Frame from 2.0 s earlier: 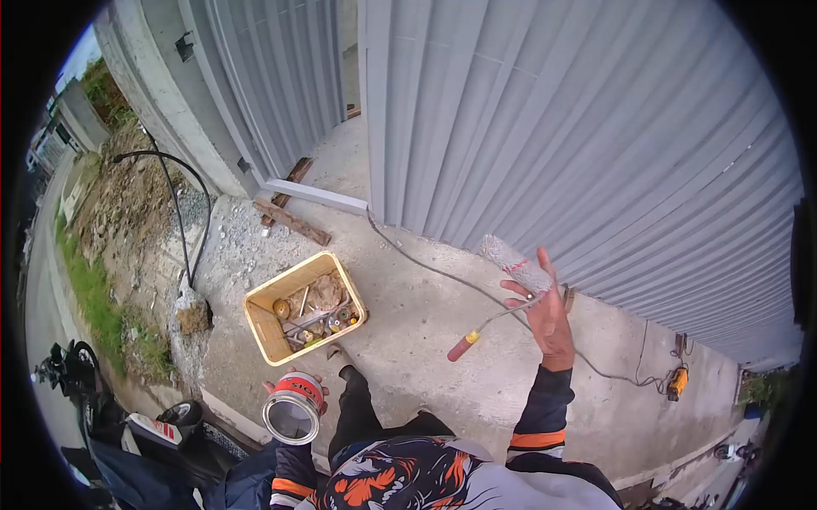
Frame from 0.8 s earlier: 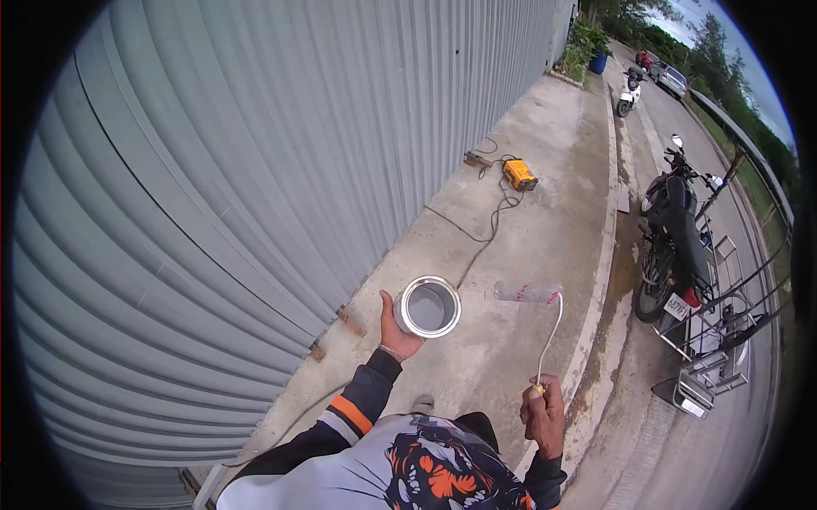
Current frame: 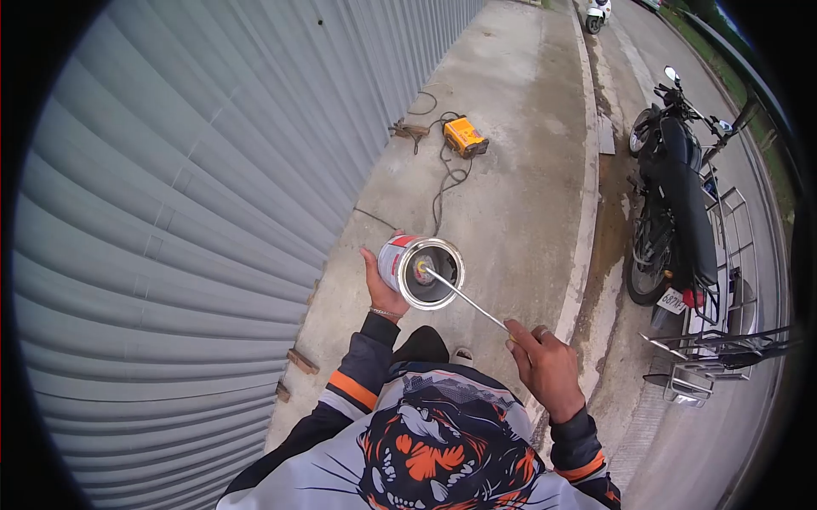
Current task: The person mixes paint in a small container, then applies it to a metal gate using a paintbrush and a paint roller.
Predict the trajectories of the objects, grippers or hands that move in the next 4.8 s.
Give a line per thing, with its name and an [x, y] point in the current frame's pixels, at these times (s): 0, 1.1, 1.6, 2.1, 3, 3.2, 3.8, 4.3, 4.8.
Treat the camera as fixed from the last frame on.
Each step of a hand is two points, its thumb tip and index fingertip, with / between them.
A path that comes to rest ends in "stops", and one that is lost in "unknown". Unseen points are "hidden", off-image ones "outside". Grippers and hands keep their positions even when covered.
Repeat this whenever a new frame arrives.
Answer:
small open paint can: [421, 270] [385, 74] [362, 77] [337, 78] [330, 70] [333, 73] [338, 103] [342, 116] [345, 111]
small paint roller with red handle: [462, 295] [423, 59] [398, 55] [363, 62] [356, 55] [358, 56] [328, 38] [327, 49] [330, 48]
left hand: [357, 247]/[401, 231] [368, 77]/[383, 71] [341, 85]/[358, 77] [314, 88]/[336, 79] [312, 78]/[330, 70] [314, 82]/[336, 71] [320, 112]/[339, 100] [322, 123]/[341, 112] [323, 116]/[344, 109]
right hand: [513, 345]/[512, 322] [462, 61]/[457, 56] [433, 51]/[427, 47] [398, 55]/[394, 52] [390, 44]/[387, 41] [392, 47]/[388, 44] [351, 40]/[352, 40] [346, 51]/[347, 53] [349, 52]/[349, 54]

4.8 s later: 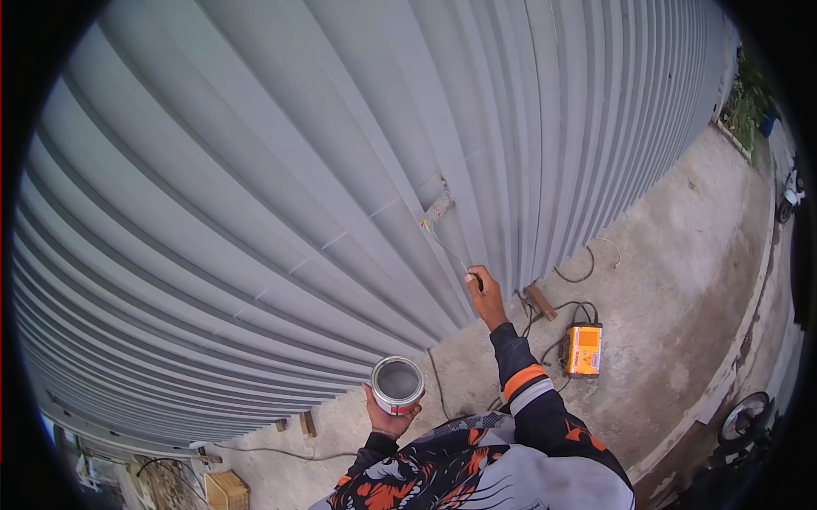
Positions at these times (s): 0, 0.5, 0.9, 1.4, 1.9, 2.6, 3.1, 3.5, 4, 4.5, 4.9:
small open paint can: [397, 385] [397, 385] [390, 388] [382, 398] [377, 404] [374, 401] [372, 402] [373, 404] stops
small paint roller with red handle: [443, 245] [450, 238] [453, 233] [457, 239] [449, 233] [456, 248] [450, 246] [427, 228] [438, 243] [437, 240] [442, 253]
left hand: [363, 384]/[401, 375] [362, 382]/[399, 374] [357, 385]/[392, 377] [361, 393]/[388, 388] [343, 400]/[379, 391] [355, 398]/[385, 392] [351, 398]/[383, 392] [353, 398]/[386, 392] stops
right hand: [467, 274]/[467, 274] [458, 268]/[454, 271] [450, 266]/[445, 268] [443, 272]/[436, 275] [431, 268]/[426, 270] [436, 277]/[431, 278] [438, 279]/[432, 281] [449, 266]/[452, 262] [461, 274]/[463, 270] [463, 268]/[465, 266] [465, 280]/[467, 278]

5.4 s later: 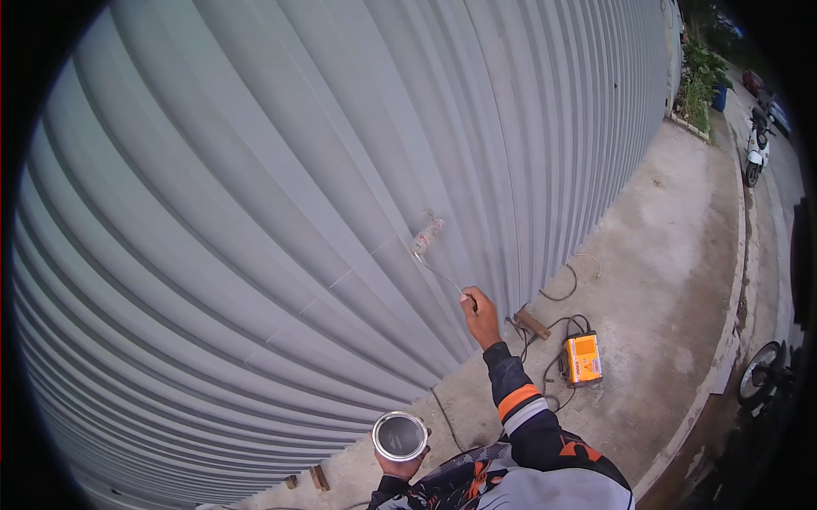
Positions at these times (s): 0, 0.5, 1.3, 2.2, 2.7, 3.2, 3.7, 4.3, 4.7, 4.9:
small open paint can: [400, 436] [470, 416] [684, 277] [674, 158] [641, 133] [631, 130] [627, 131] [631, 146] [635, 141] [637, 141]
small paint roller with red handle: [437, 269] [563, 361] [752, 262] [699, 151] [667, 129] [655, 128] [652, 107] [635, 82] stops
left hand: [378, 430]/[408, 419] [429, 413]/[469, 404] [661, 262]/[676, 264] [654, 143]/[658, 143] [630, 130]/[636, 132] [617, 126]/[624, 127] [615, 129]/[621, 130] [618, 146]/[624, 146] [619, 141]/[625, 138] [619, 140]/[626, 137]
right hand: [464, 297]/[465, 295] [562, 387]/[556, 391] [752, 291]/[745, 288] [718, 165]/[714, 161] [681, 131]/[680, 129] [669, 125]/[667, 123] [660, 97]/[659, 96] [642, 71]/[642, 72] [634, 68]/[636, 68] [632, 68]/[634, 68]

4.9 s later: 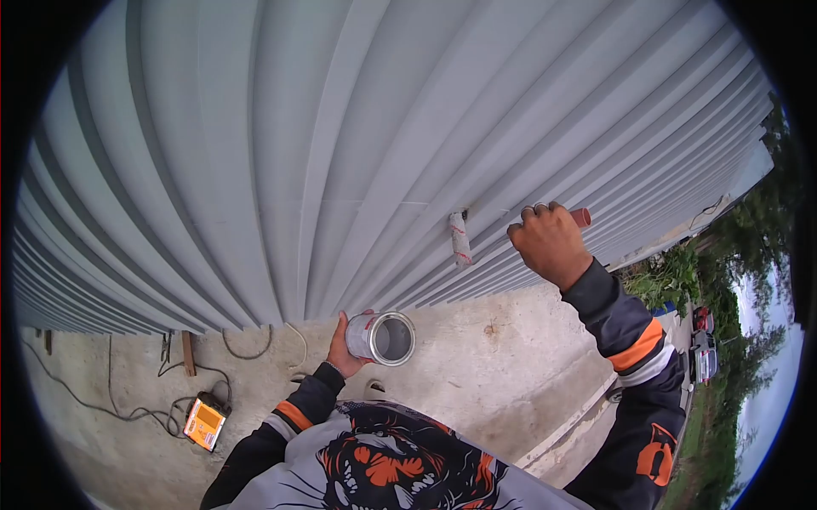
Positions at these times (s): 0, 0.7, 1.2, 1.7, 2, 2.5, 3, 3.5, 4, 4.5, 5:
small open paint can: [380, 338] [377, 340] [378, 340] [377, 340] [375, 343] [373, 347] [371, 350] [371, 355] [369, 354] [359, 354] [356, 356]
small paint roller with red handle: [486, 252] [490, 242] [476, 248] [476, 249] [488, 233] [486, 228] [475, 259] [479, 249] [488, 238] [478, 253] [486, 249]
right hand: [529, 236]/[532, 242] [548, 228]/[549, 230] [530, 237]/[534, 237] [530, 239]/[533, 239] [545, 231]/[546, 233] [541, 237]/[543, 237] [526, 271]/[526, 270] [531, 257]/[532, 256] [537, 254]/[539, 254] [517, 278]/[519, 278] [519, 279]/[523, 279]

